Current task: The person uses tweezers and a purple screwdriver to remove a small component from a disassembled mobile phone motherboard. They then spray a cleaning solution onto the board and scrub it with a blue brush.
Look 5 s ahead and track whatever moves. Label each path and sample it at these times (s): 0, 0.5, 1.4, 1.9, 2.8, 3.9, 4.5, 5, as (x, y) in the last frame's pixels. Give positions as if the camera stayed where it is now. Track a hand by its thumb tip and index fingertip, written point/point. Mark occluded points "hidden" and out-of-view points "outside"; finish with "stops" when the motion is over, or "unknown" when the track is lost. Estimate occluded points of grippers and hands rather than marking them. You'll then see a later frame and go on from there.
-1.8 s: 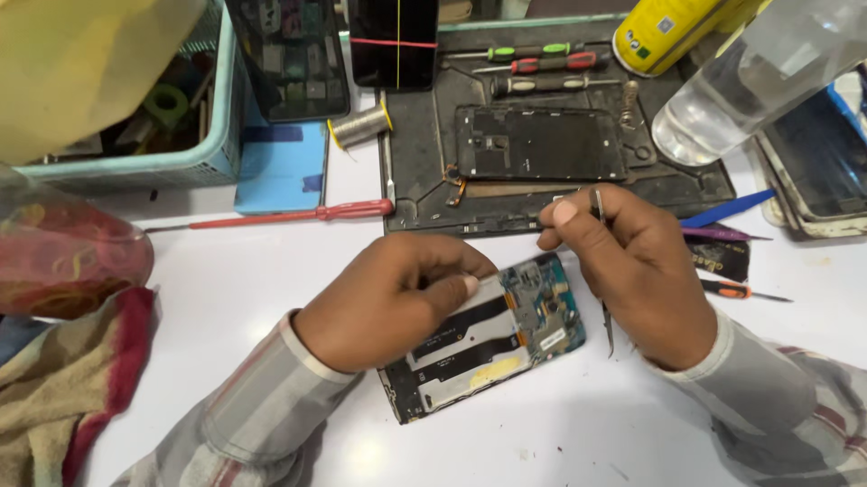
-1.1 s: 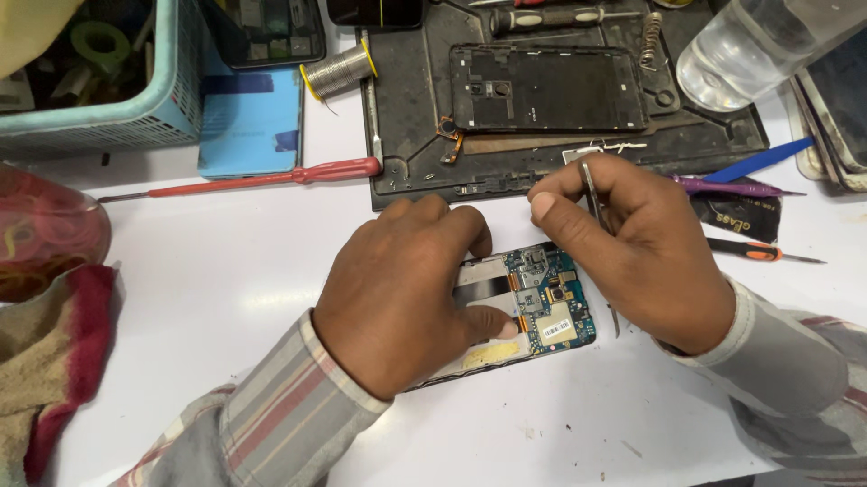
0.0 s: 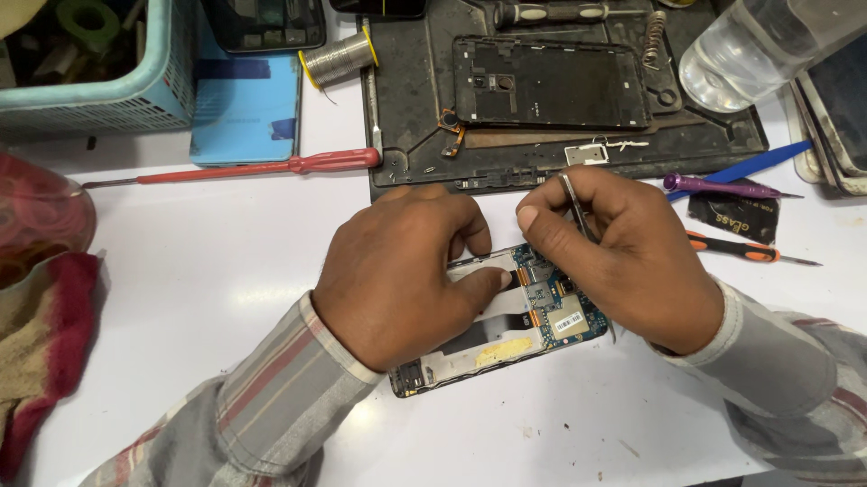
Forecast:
disassembled phone with exposed motherboard: (490, 319) (405, 312) (282, 248) (282, 248) (185, 113) (277, 125) (293, 50) (335, 59)
metal tweezers: (589, 254) (488, 245) (370, 168) (343, 148) outside outside outside outside
purple screwdriver: (727, 187) (727, 187) (727, 187) (727, 187) (727, 187) (727, 187) (727, 187) outside
black phone speaker module: (405, 379) (306, 377) (106, 271) (106, 271) (28, 155) (288, 164) (317, 80) (388, 19)
left hand: (497, 286)/(473, 251) (421, 279)/(389, 250) (282, 169)/(275, 173) (193, 179)/(179, 166) (162, 84)/(112, 92) (334, 130)/(205, 66) (246, 70)/outside (351, 111)/(355, 25)
right hand: (529, 223)/(526, 225) (443, 216)/(444, 221) (345, 142)/(349, 153) (358, 58)/(345, 108) outside/(349, 3) (384, 36)/(375, 5) outside outside

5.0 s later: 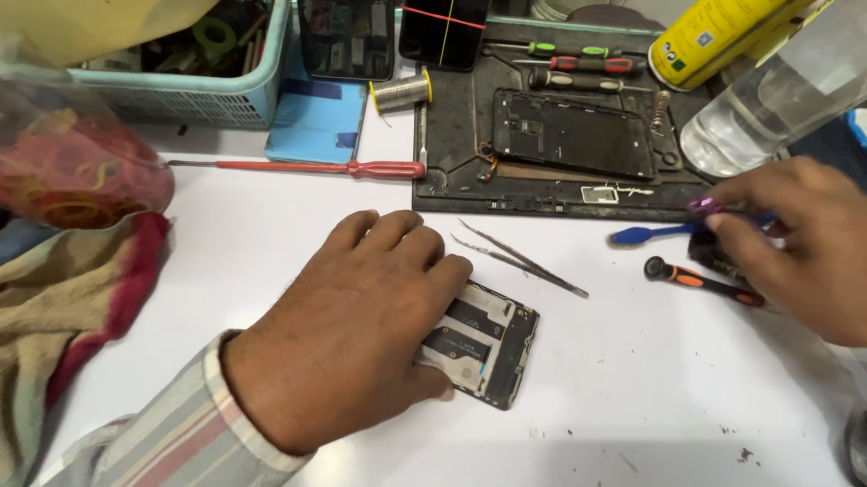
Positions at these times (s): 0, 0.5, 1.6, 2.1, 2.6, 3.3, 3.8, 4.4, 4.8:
disassembled phone with exposed motherboard: (427, 325) (465, 319) (448, 369) (426, 374) (426, 381) (442, 396) (454, 406) (465, 406) (472, 402)
purple screwdriver: (738, 211) (627, 238) (627, 326) (605, 366) (589, 342) (610, 367) (627, 381) (646, 386) (660, 383)
black phone speaker module: (512, 357) (546, 338) (529, 394) (509, 405) (511, 436) (528, 454) (540, 466) (549, 473) (563, 463)
left hand: (436, 391)/(456, 296) (512, 362)/(516, 285) (491, 420)/(514, 341) (478, 424)/(489, 359) (551, 396)/(553, 369) (575, 404)/(573, 393) (597, 424)/(600, 401) (609, 427)/(619, 401) (638, 420)/(608, 388)
right hand: (717, 220)/(717, 194) (635, 243)/(661, 206) (623, 327)/(659, 297) (590, 376)/(583, 345) (597, 358)/(589, 316) (621, 380)/(609, 325) (648, 388)/(608, 356) (658, 401)/(625, 361) (658, 406)/(687, 356)

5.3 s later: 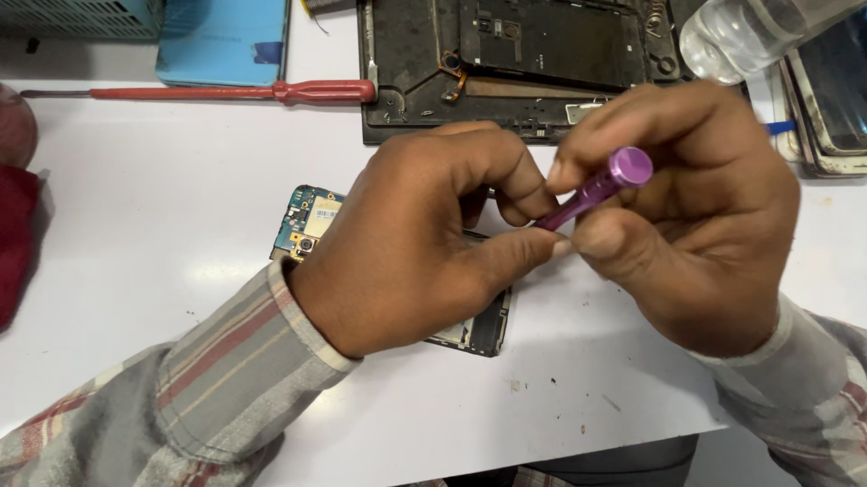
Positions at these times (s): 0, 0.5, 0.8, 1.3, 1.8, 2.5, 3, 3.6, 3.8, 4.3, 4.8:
disassembled phone with exposed motherboard: (393, 271) (405, 269) (413, 260) (426, 262) (442, 265) (464, 298) stops
purple screwdriver: (585, 199) (602, 197) (608, 180) (615, 184) (632, 187) (568, 109) (548, 105) (547, 105) (556, 111) (581, 124) (600, 146)
black phone speaker module: (490, 318) (502, 316) (514, 314) (526, 319) (542, 318) (559, 330) stops
left hand: (557, 248)/(536, 215) (570, 253)/(553, 214) (576, 252)/(577, 188) (589, 253)/(582, 203) (614, 252)/(594, 207) (573, 170)/(558, 159) (563, 151)/(541, 150) (566, 160)/(543, 154) (572, 164)/(554, 158) (604, 174)/(588, 162) (614, 197)/(603, 198)
right hand: (589, 219)/(591, 156) (637, 207)/(599, 147) (645, 174)/(622, 147) (642, 181)/(630, 150) (651, 185)/(639, 155) (577, 284)/(563, 259) (566, 284)/(569, 265) (660, 142)/(673, 144) (629, 146)/(632, 137) (673, 118)/(661, 98) (595, 278)/(575, 252)

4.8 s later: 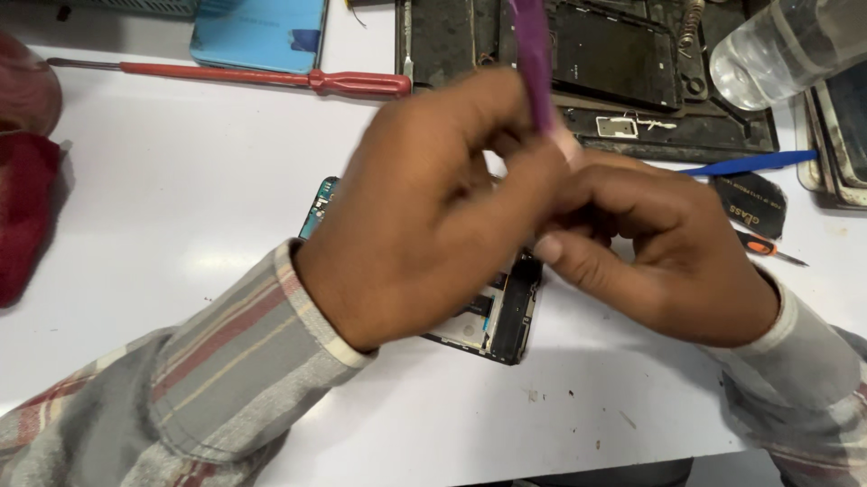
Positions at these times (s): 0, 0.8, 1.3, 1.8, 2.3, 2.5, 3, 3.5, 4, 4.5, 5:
disassembled phone with exposed motherboard: (423, 271) (434, 289) (428, 283) (440, 277) (446, 271) (444, 280) (434, 294) (432, 288) (456, 295) (445, 285) (427, 294)
purple screwdriver: (539, 88) (497, 176) (509, 179) (520, 185) (554, 169) (582, 233) (680, 163) (644, 223) (661, 238) (673, 318) (638, 334)
black phone speaker module: (515, 308) (518, 333) (522, 329) (527, 324) (531, 319) (536, 335) (533, 326) (545, 311) (573, 309) (573, 281) (552, 277)
left hand: (550, 143)/(545, 151) (449, 294)/(447, 242) (465, 282)/(456, 246) (489, 285)/(474, 242) (530, 266)/(511, 207) (553, 299)/(589, 198) (456, 399)/(498, 236) (476, 376)/(490, 248) (514, 374)/(492, 261) (521, 349)/(457, 276) (518, 345)/(450, 281)
right hand: (547, 252)/(529, 225) (536, 376)/(509, 338) (514, 354)/(510, 348) (506, 356)/(534, 356) (631, 213)/(626, 180) (616, 214)/(594, 177) (781, 118)/(732, 166) (580, 245)/(587, 217) (608, 246)/(610, 218) (613, 314)/(588, 278) (595, 321)/(575, 263)

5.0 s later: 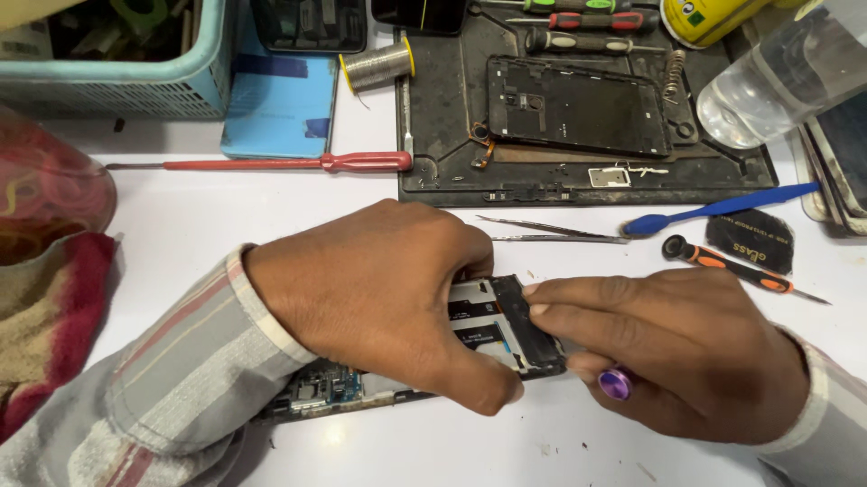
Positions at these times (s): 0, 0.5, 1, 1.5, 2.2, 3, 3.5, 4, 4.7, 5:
disassembled phone with exposed motherboard: (410, 349) (404, 365) (402, 360) (402, 360) (399, 359) (396, 315) (404, 315) (395, 313) (391, 310) (389, 310)
purple screwdriver: (620, 379) (608, 362) (602, 362) (603, 402) (623, 318) (594, 273) (627, 249) (595, 270) (560, 242) (560, 242)
black phone speaker module: (530, 326) (521, 349) (521, 344) (519, 342) (533, 297) (543, 332) (545, 331) (545, 331) (548, 327) (559, 312)
left hand: (493, 398)/(434, 333) (476, 427)/(431, 334) (472, 419)/(434, 348) (475, 422)/(436, 353) (459, 426)/(436, 320) (432, 385)/(447, 297) (445, 385)/(455, 293) (443, 386)/(456, 268) (439, 389)/(453, 258) (443, 389)/(454, 258)
right hand: (581, 365)/(552, 310) (569, 330)/(545, 294) (550, 399)/(534, 329) (542, 389)/(546, 344) (565, 307)/(568, 284) (554, 286)/(566, 285) (578, 253)/(594, 230) (558, 282)/(556, 256) (572, 389)/(551, 265) (579, 372)/(561, 248)

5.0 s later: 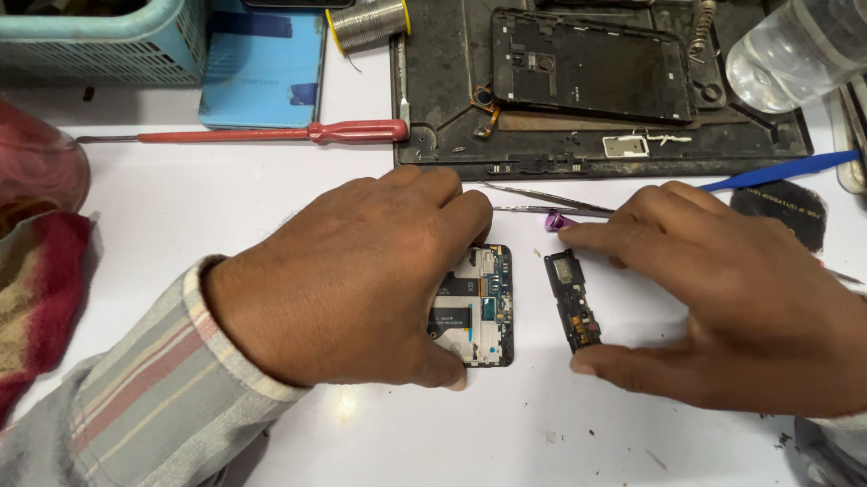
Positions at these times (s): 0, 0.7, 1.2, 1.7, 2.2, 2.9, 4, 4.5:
disassembled phone with exposed motherboard: (390, 302) (399, 305) (404, 311) (428, 331) (428, 334) (428, 334) (425, 329) (424, 326)
left hand: (449, 385)/(460, 245) (450, 381)/(465, 275) (469, 370)/(472, 271) (489, 284)/(485, 222) (482, 267)/(496, 250) (474, 259)/(491, 249) (476, 252)/(482, 233) (473, 240)/(482, 224)
right hand: (593, 364)/(576, 232) (537, 342)/(531, 295) (538, 332)/(538, 284) (576, 253)/(567, 235) (562, 272)/(560, 245) (554, 270)/(558, 241) (543, 286)/(535, 258) (527, 269)/(533, 256)

